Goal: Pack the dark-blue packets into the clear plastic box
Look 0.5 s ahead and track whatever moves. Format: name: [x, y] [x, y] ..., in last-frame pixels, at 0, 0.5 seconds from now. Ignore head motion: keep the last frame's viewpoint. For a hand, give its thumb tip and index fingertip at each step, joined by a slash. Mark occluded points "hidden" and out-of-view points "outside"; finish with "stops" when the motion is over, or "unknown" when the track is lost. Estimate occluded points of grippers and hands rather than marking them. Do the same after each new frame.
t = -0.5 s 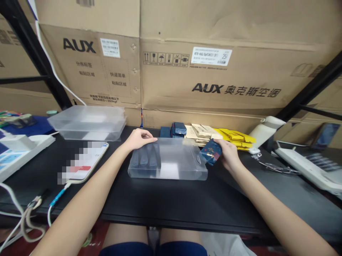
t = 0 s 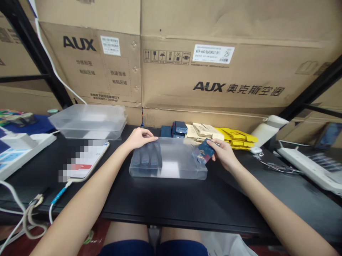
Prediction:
dark-blue printed packet: [203, 153] [194, 162]
right hand: [205, 141]/[207, 145] [199, 158]/[201, 155]

